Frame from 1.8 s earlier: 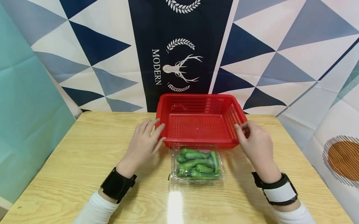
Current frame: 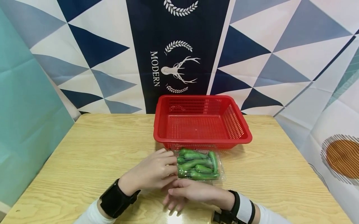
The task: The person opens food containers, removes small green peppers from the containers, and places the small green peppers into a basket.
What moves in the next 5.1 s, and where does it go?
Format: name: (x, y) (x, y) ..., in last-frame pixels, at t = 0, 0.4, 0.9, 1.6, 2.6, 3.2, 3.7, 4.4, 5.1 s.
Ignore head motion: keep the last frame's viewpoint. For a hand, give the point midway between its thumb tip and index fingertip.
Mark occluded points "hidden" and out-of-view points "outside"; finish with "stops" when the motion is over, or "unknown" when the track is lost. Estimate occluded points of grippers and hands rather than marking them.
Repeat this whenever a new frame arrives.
right hand: (172, 195) (168, 198) (171, 187) (179, 183) stops

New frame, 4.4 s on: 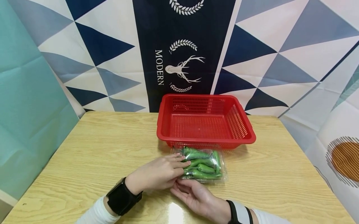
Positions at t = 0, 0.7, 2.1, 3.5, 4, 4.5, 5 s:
clear plastic clamshell container: (199, 164) (198, 164) (198, 164) (204, 167) (209, 171) (211, 174) (206, 178)
left hand: (185, 177) (183, 177) (198, 174) (214, 170) (216, 162) (211, 154) (195, 151)
right hand: (182, 180) (182, 181) (213, 188) (239, 179) (245, 174) (247, 171) (245, 166)

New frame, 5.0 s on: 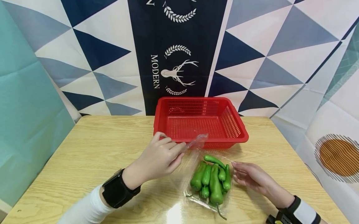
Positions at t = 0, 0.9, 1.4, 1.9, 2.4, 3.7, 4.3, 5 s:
clear plastic clamshell container: (202, 176) (191, 178) (188, 177) (185, 173) stops
left hand: (190, 150) (159, 163) (149, 169) (147, 167) (148, 169) (154, 172) (165, 161) (192, 166)
right hand: (239, 164) (230, 160) (226, 159) (223, 154) (223, 151) (223, 151) (224, 148) (227, 148)

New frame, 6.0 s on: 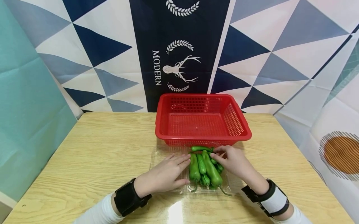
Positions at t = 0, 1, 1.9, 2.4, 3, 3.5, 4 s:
small green pepper: (213, 158) (213, 156) (219, 153) (222, 150) (216, 147) (206, 130) (194, 115)
right hand: (218, 154) (218, 156) (226, 154) (232, 153) (227, 150) (216, 134) (203, 120)

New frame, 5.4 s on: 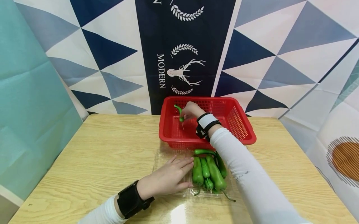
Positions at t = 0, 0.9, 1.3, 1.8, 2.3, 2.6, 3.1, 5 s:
small green pepper: (180, 112) (178, 123) (176, 126) stops
right hand: (188, 115) (183, 125) (181, 128) (181, 128) (180, 128) (182, 126) (185, 118) (223, 157)

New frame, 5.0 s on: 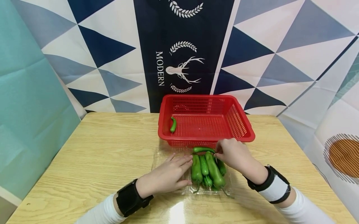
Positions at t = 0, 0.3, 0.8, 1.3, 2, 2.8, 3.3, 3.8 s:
small green pepper: (221, 165) (221, 165) (220, 163) (217, 158) (214, 155) stops

